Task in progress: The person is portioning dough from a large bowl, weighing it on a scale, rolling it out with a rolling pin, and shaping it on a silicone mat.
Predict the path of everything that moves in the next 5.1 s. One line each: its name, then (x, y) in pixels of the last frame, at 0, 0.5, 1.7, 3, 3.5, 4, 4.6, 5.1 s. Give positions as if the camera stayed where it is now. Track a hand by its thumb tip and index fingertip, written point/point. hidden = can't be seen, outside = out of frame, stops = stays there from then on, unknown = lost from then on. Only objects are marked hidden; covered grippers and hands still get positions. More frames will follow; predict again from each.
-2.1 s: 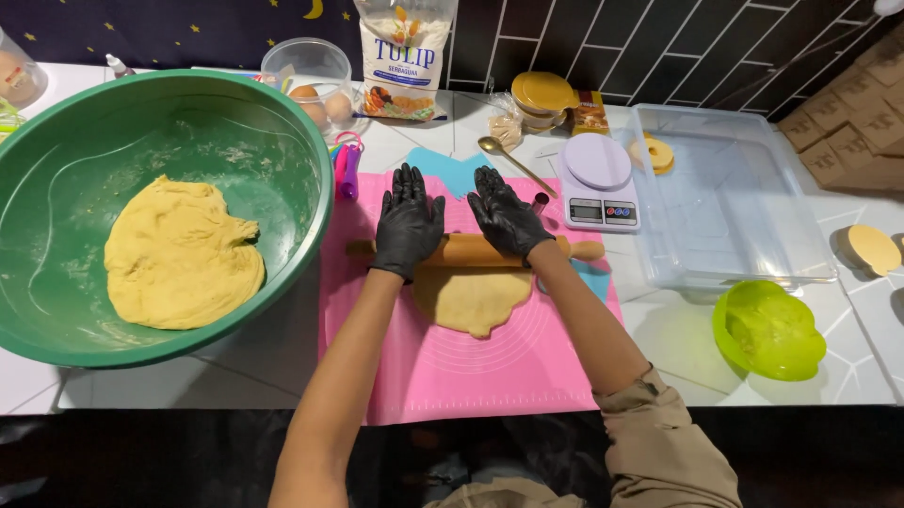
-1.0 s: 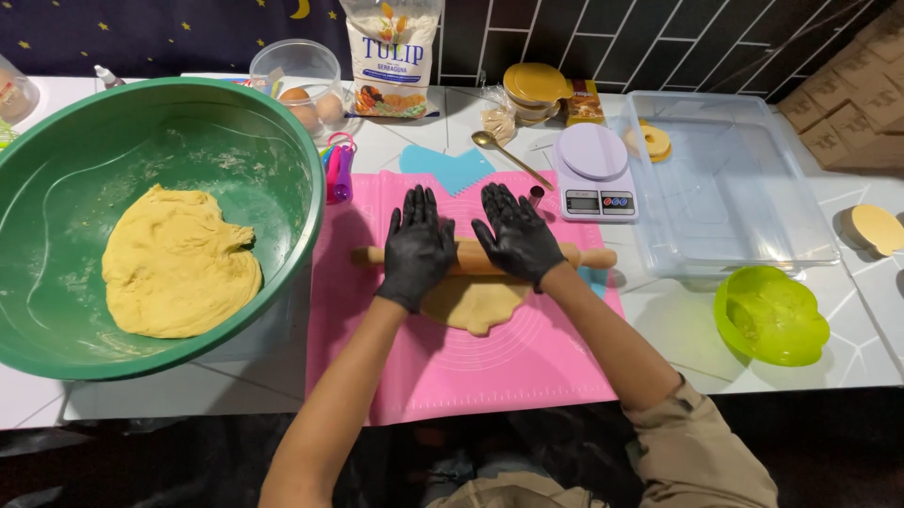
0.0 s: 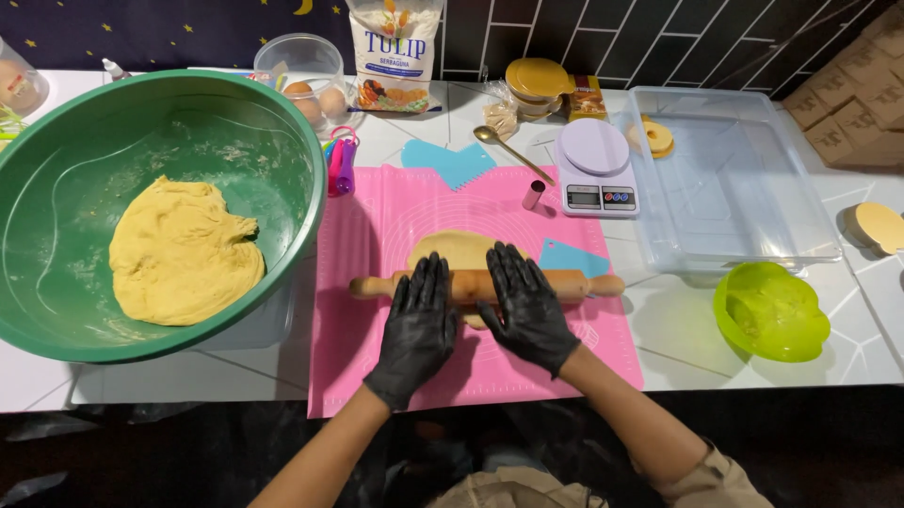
wooden rolling pin: (486, 286) (479, 239) (482, 244) (482, 261) (480, 251) (482, 299) (479, 234) (482, 271)
left hand: (455, 309)/(447, 263) (450, 195)/(428, 165) (457, 208)/(437, 172) (453, 252)/(440, 213) (453, 228)/(439, 195) (452, 337)/(440, 297) (452, 188)/(433, 156) (448, 274)/(435, 234)
right hand: (478, 305)/(488, 252) (460, 196)/(474, 172) (467, 202)/(474, 178) (463, 253)/(469, 214) (460, 229)/(469, 204) (473, 338)/(474, 291) (465, 190)/(469, 169) (462, 270)/(465, 231)

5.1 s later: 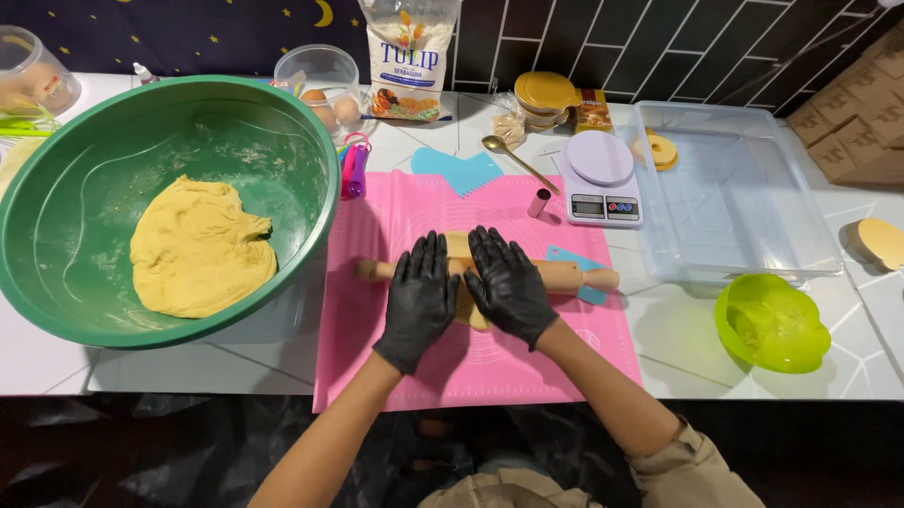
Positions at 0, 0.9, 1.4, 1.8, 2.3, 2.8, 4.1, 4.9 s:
wooden rolling pin: (487, 274) (483, 233) (485, 285) (483, 262) (484, 259) (486, 304) (489, 300) (492, 256)
left hand: (454, 276)/(442, 237) (446, 177)/(428, 160) (443, 302)/(433, 256) (451, 246)/(435, 210) (452, 234)/(442, 198) (458, 340)/(447, 298) (462, 337)/(455, 292) (428, 203)/(414, 183)
right hand: (468, 272)/(471, 234) (471, 187)/(473, 178) (465, 304)/(466, 255) (464, 248)/(469, 213) (461, 241)/(471, 211) (472, 346)/(476, 297) (478, 331)/(485, 283) (497, 205)/(495, 186)

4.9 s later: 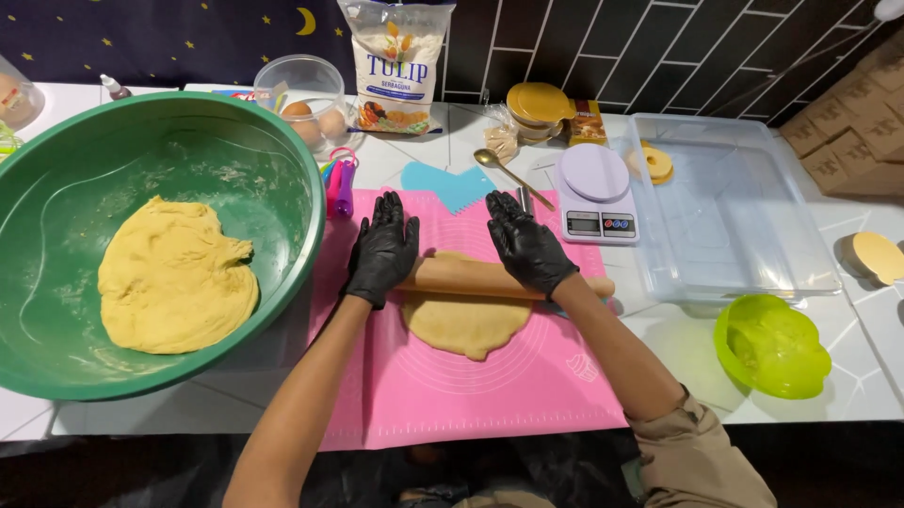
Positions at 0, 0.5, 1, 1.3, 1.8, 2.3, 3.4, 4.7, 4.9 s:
wooden rolling pin: (483, 278) (482, 321) (476, 280) (477, 266) (480, 326) (478, 277) (481, 334) (440, 191) (441, 191)
left hand: (416, 223)/(401, 201) (416, 321)/(406, 276) (416, 242)/(392, 212) (408, 200)/(388, 171) (422, 334)/(415, 285) (422, 239)/(396, 211) (403, 350)/(425, 318) (395, 234)/(397, 191) (398, 238)/(397, 193)
right hand: (488, 227)/(485, 206) (495, 313)/(501, 270) (489, 234)/(493, 201) (488, 197)/(497, 169) (490, 332)/(504, 282) (480, 233)/(495, 195) (511, 347)/(500, 314) (537, 294)/(547, 249) (551, 313)/(564, 263)

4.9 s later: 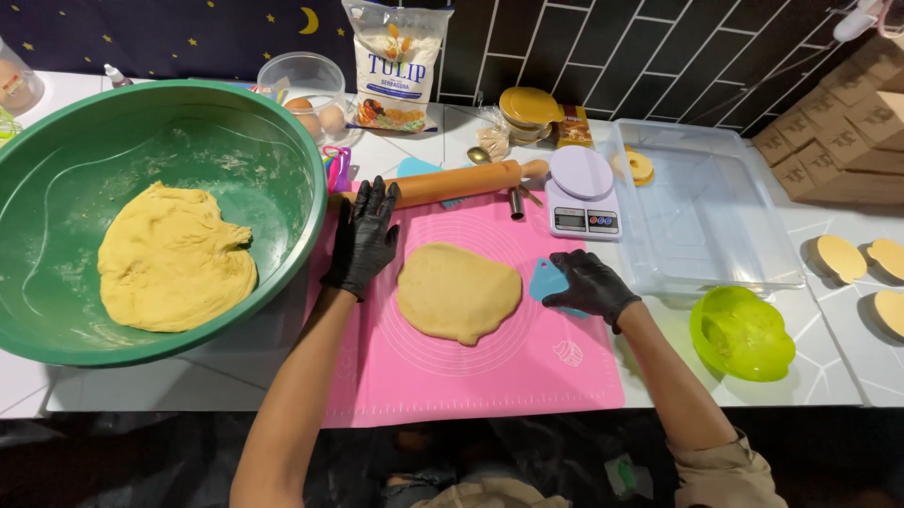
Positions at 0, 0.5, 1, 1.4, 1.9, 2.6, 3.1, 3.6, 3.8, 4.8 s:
blue plastic dough scraper: (559, 286) (560, 278) (517, 264) (504, 260) (495, 269) (501, 283) (503, 293) (508, 321) (522, 329) (542, 264)
left hand: (396, 229)/(396, 185) (411, 237)/(402, 196) (439, 257)/(431, 213) (480, 297)/(473, 253) (488, 302)/(482, 259) (488, 300)/(482, 258) (487, 301)/(481, 259) (487, 300)/(481, 258) (487, 301)/(482, 258) (467, 286)/(463, 249)
right hand: (540, 303)/(554, 257) (549, 261)/(557, 241) (514, 252)/(516, 224) (509, 249)/(507, 221) (499, 256)/(496, 223) (508, 265)/(508, 239) (507, 285)/(507, 259) (518, 327)/(514, 293) (530, 318)/(528, 279) (539, 260)/(543, 238)

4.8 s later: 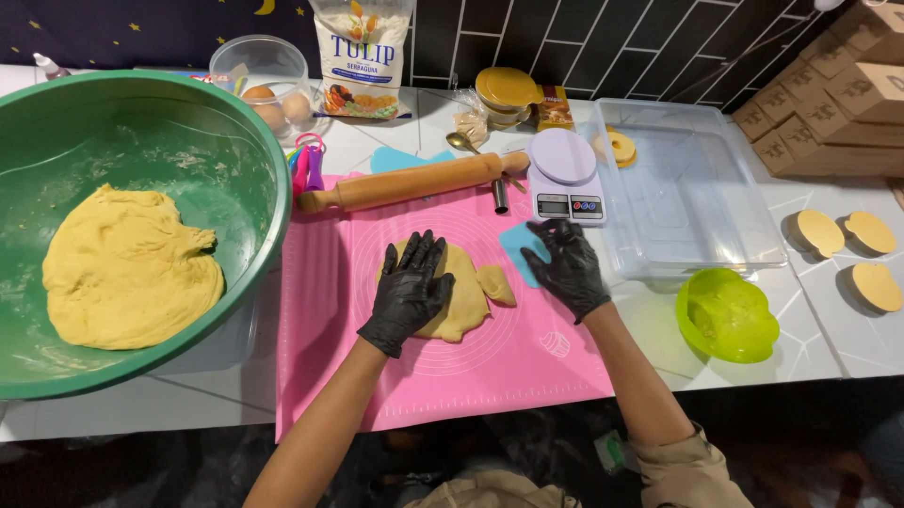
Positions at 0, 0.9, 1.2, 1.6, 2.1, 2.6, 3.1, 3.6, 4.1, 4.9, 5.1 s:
wedge-shaped piece of dough: (496, 285) (557, 237) (562, 240) (562, 240) (592, 196) (601, 169) (585, 153) (570, 149) stops
right hand: (523, 250)/(526, 228) (568, 224)/(567, 215) (573, 226)/(572, 220) (575, 231)/(570, 226) (613, 188)/(604, 192) (606, 166)/(602, 164) (593, 151)/(597, 144) (577, 140)/(583, 134) (579, 142)/(584, 133) (497, 248)/(501, 247) (497, 250)/(504, 249)

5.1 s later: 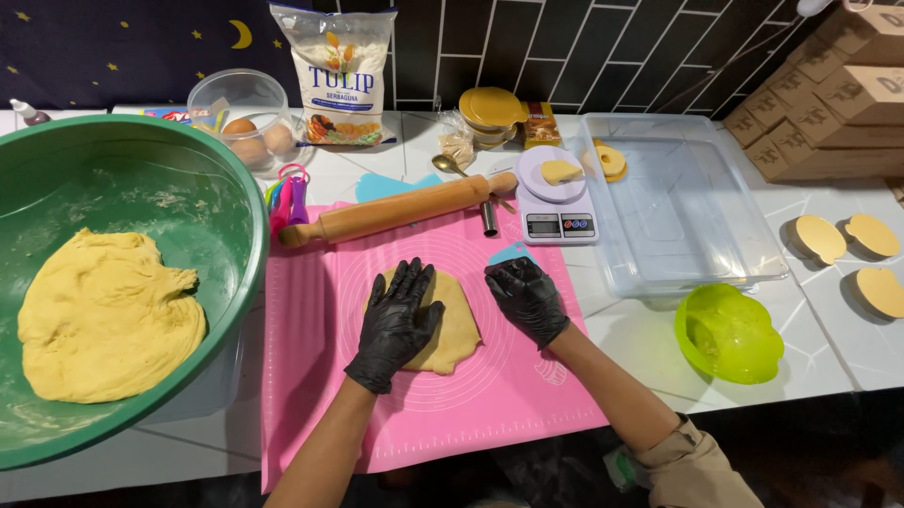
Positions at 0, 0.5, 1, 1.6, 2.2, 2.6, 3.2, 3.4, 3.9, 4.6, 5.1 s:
blue plastic dough scraper: (516, 265) (516, 275) (497, 275) (441, 264) (443, 272) (448, 281) (480, 317) (508, 303) (525, 272) (503, 314) (510, 316)
tiny scrap of dough: hidden hidden hidden hidden hidden hidden hidden hidden (499, 278) (513, 271) (519, 255)
right hand: (484, 275)/(491, 274) (501, 291)/(534, 251) (499, 284)/(501, 249) (448, 269)/(435, 238) (453, 275)/(435, 246) (456, 287)/(441, 257) (489, 330)/(477, 318) (507, 306)/(507, 273) (516, 264)/(524, 248) (495, 328)/(504, 311) (512, 264)/(520, 256)

